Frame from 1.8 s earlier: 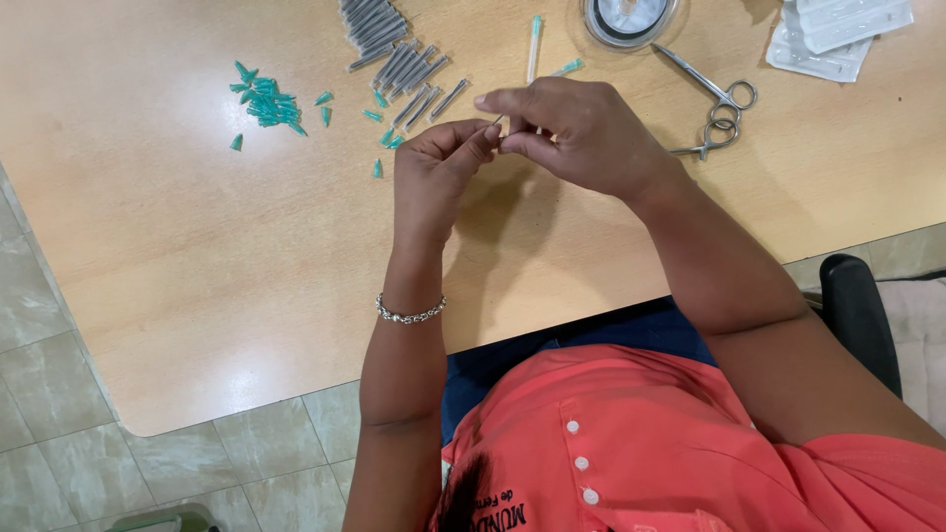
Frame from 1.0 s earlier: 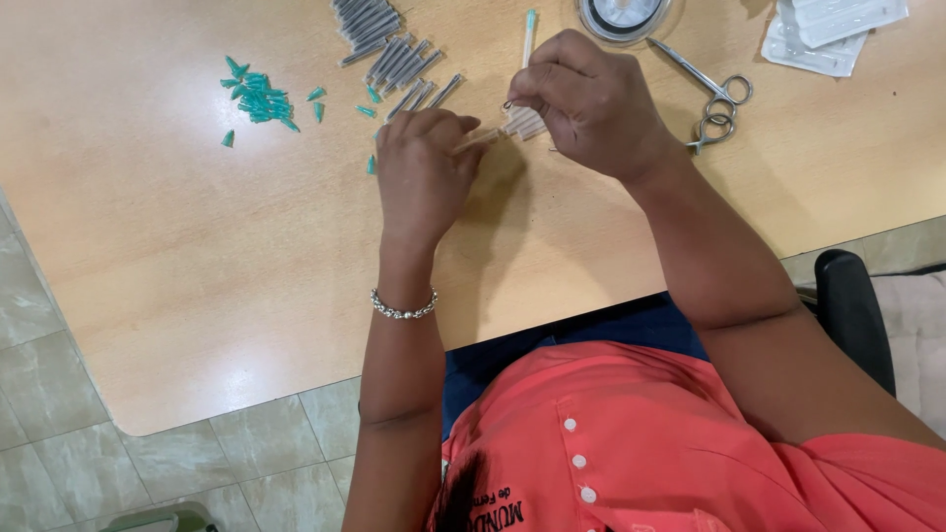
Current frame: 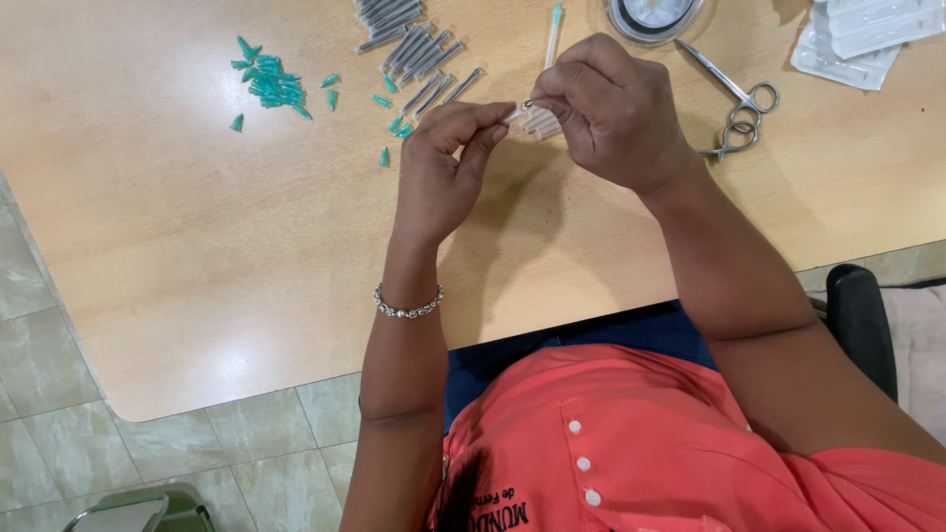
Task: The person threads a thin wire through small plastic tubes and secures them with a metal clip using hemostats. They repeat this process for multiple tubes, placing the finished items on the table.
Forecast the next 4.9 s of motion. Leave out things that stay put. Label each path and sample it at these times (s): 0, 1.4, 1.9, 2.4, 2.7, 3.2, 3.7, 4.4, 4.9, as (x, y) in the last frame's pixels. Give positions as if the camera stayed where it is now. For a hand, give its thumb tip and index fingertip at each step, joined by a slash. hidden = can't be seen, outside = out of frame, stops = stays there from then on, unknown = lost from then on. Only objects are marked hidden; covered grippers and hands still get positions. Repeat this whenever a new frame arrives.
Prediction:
clear plastic needle cap tube: (510, 117) (501, 105) (493, 123) (512, 130) (511, 129) (509, 127) (449, 106) (517, 97) (493, 117)
needle with coiled black thread: (528, 103) (506, 102) (506, 117) (514, 129) (512, 128) (510, 126) (450, 104) (521, 93) (496, 115)
left hand: (502, 127)/(513, 110) (490, 118)/(506, 92) (500, 119)/(501, 135) (512, 131)/(515, 144) (508, 125)/(526, 127) (504, 126)/(520, 128) (442, 113)/(448, 105) (516, 111)/(510, 83) (488, 122)/(483, 109)
right hand: (537, 84)/(541, 90) (523, 126)/(519, 77) (518, 117)/(515, 95) (517, 133)/(519, 117) (510, 127)/(517, 108) (511, 127)/(516, 109) (560, 57)/(556, 43) (527, 96)/(530, 77) (511, 107)/(516, 101)

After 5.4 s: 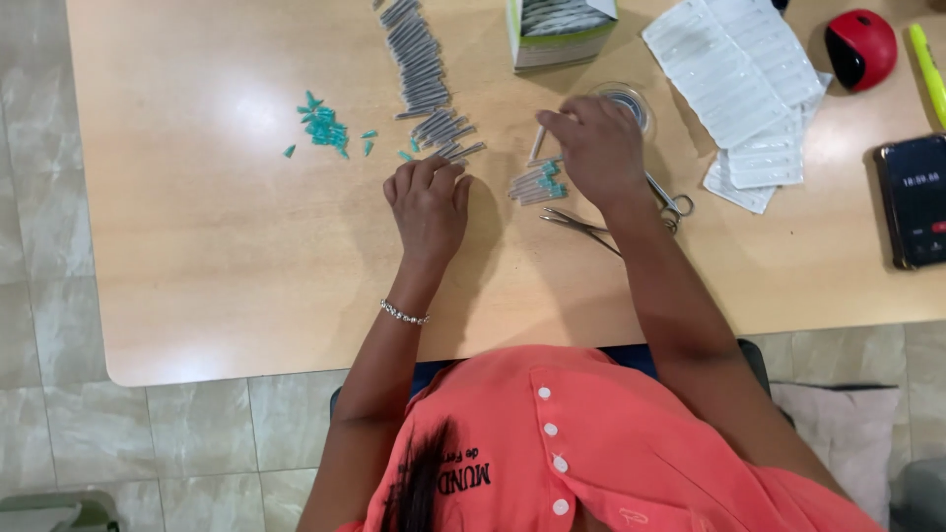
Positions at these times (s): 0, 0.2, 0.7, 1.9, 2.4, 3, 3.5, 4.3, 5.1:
needle with coiled black thread: (478, 184) (471, 184) (456, 184) stops
needle with green hub: (549, 198) (546, 212) (541, 244) (550, 248) stops
clear plastic needle cap tube: (533, 145) (531, 138) (524, 239) (509, 215) (510, 220) stops
clear spool of black thread: (622, 111) (622, 111) (622, 111) (622, 111) (589, 142) (642, 232) (656, 210) (776, 161) (685, 172)
length of thin black thread: hidden hidden hidden hidden (542, 120) (600, 290) (571, 249) (526, 188) (389, 180)
left hand: (464, 175)/(461, 171) (474, 187)/(464, 184) (525, 245)/(523, 237) (506, 231)/(499, 213) (492, 225)/(489, 202) (590, 290)/(594, 219) (624, 288)/(591, 175) (357, 181)/(363, 171) (158, 180)/(169, 171)
right hand: (574, 134)/(541, 114) (570, 126)/(552, 129) (538, 238)/(535, 230) (595, 175)/(621, 143) (570, 179)/(613, 103) (615, 294)/(688, 190) (687, 227)/(674, 180) (797, 181)/(768, 136) (705, 179)/(710, 163)

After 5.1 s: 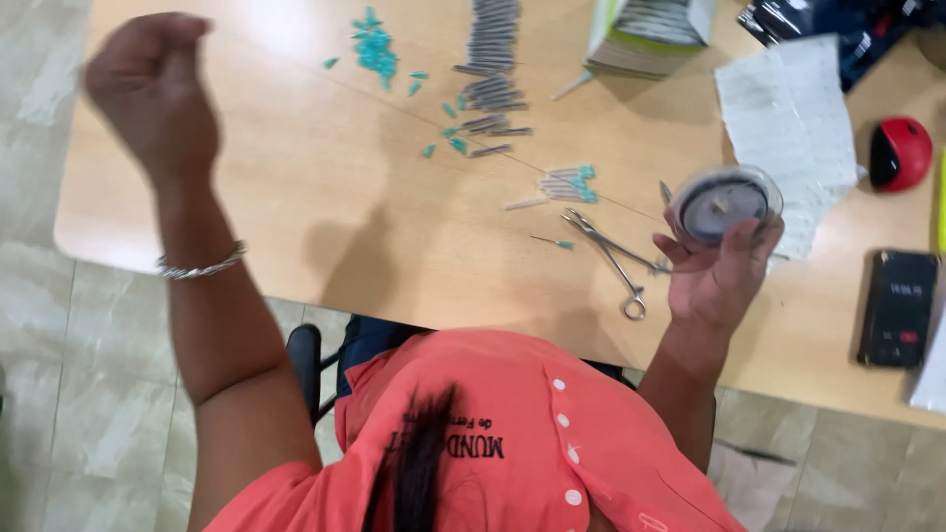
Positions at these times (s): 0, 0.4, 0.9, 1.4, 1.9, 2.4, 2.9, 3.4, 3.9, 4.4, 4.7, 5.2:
clear spool of black thread: (724, 208) (756, 205) (754, 191) (721, 182) (632, 173) (665, 135) (652, 133) stops
length of thin black thread: (443, 118) (400, 121) (417, 137) (396, 117) (493, 167) (468, 194) (512, 249) (514, 258) (515, 260) (520, 263) (543, 261) (563, 296)
small steel scissors: (702, 229) (702, 229) (702, 229) (702, 229) (702, 229) (702, 229) (702, 229) (699, 228) (652, 233) (618, 203) (675, 213) (695, 240)
right hand: (747, 220)/(749, 207) (760, 220)/(794, 221) (748, 206)/(763, 206) (717, 193)/(740, 204) (638, 190)/(660, 193) (665, 137)/(690, 147) (698, 194)/(723, 179) (691, 253)/(699, 240) (622, 246)/(621, 261) (599, 207)/(594, 234) (642, 254)/(658, 237) (686, 279)/(691, 269)

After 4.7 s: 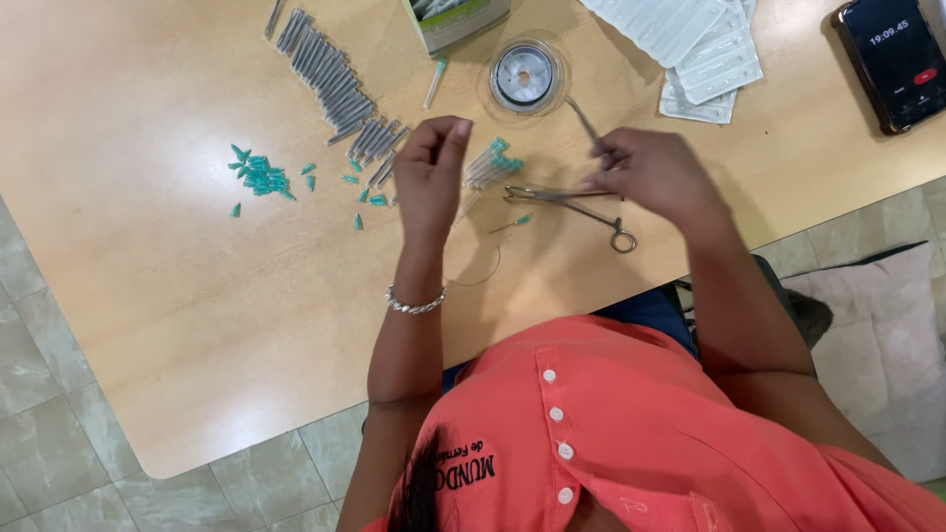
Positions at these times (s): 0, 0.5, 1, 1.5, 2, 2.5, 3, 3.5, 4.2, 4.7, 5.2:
needle with green hub: (520, 222) (520, 222) hidden hidden hidden (423, 170) (402, 161) stops
length of thin black thread: (495, 263) (513, 298) (537, 299) (611, 275) (680, 253) (565, 256) (511, 255) (503, 255) stops
small steel scissors: (591, 133) (634, 141) stops
left hand: (461, 124)/(469, 122) (444, 222)/(459, 214) (515, 227)/(528, 224) (520, 230)/(518, 223) (500, 205)/(504, 201) (410, 163)/(404, 150) (397, 163)/(391, 152) (405, 166)/(396, 159) stops
right hand: (590, 187)/(596, 160) (651, 177)/(651, 165) (510, 217)/(515, 194) (749, 242)/(746, 225) (721, 152)/(728, 142) (542, 94)/(546, 92) (461, 173)/(461, 169) (467, 174)/(466, 178) stops

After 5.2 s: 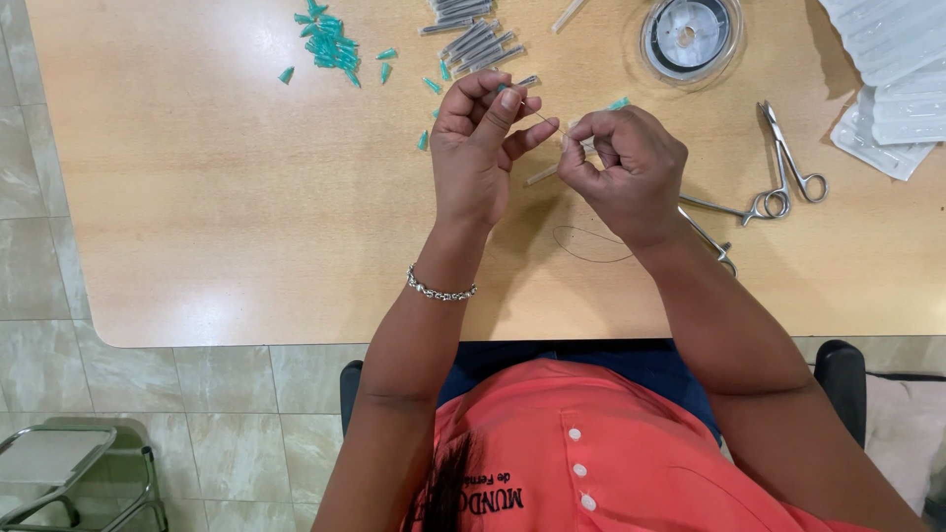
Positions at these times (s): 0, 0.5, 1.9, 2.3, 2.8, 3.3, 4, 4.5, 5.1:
needle with green hub: (507, 90) (506, 90) (514, 89) (502, 83) (578, 136) (570, 133) (583, 139) stops
length of thin black thread: (582, 242) (582, 243) (562, 236) (555, 229) (588, 256) (593, 245) (599, 230) (602, 102) (728, 114)
left hand: (515, 96)/(505, 82) (512, 95)/(505, 84) (524, 99)/(505, 72) (514, 92)/(486, 64) (585, 148)/(562, 77) (571, 140)/(562, 106) (585, 152)/(576, 134) stops
right hand: (577, 133)/(577, 136) (568, 126)/(574, 133) (549, 144)/(583, 109) (552, 140)/(585, 111) (582, 119)/(582, 124) outside (597, 108)/(600, 102) (638, 76)/(639, 65) (590, 125)/(588, 111)

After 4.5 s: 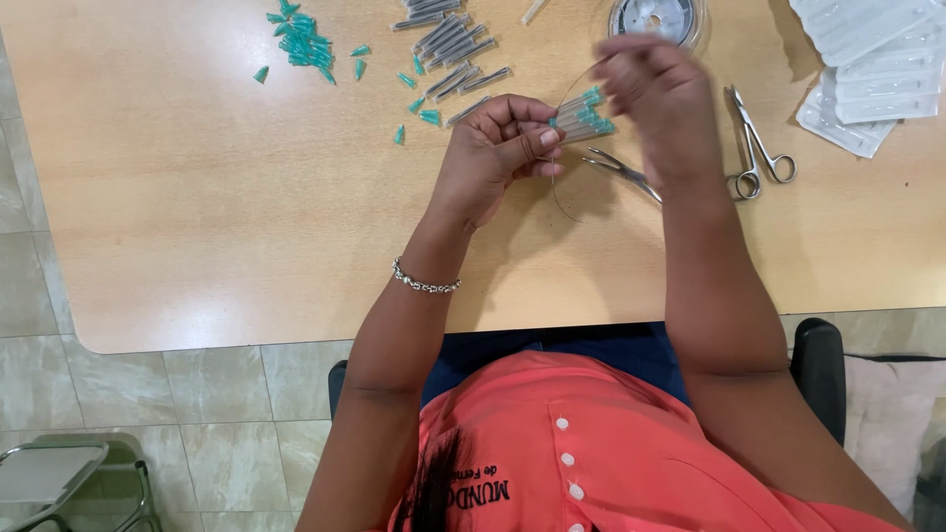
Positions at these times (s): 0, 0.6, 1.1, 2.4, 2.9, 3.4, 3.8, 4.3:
needle with green hub: (553, 127) (553, 128) (553, 126) (550, 126) (491, 89) (524, 114) (503, 111) (506, 84)
length of thin black thread: (569, 89) (690, 95) (691, 100) (695, 93) (622, 50) (621, 40) (599, 48) (590, 22)
left hand: (554, 137)/(550, 117) (555, 139)/(552, 120) (554, 135)/(550, 117) (553, 139)/(543, 107) (482, 91)/(484, 74) (510, 120)/(502, 108) (496, 117)/(487, 113) (495, 90)/(488, 94)
right hand: (602, 62)/(602, 51) (558, 112)/(556, 98) (562, 103)/(554, 97) (567, 97)/(554, 91) (706, 247)/(713, 217) (700, 247)/(707, 187) (701, 244)/(707, 202) (612, 261)/(643, 226)

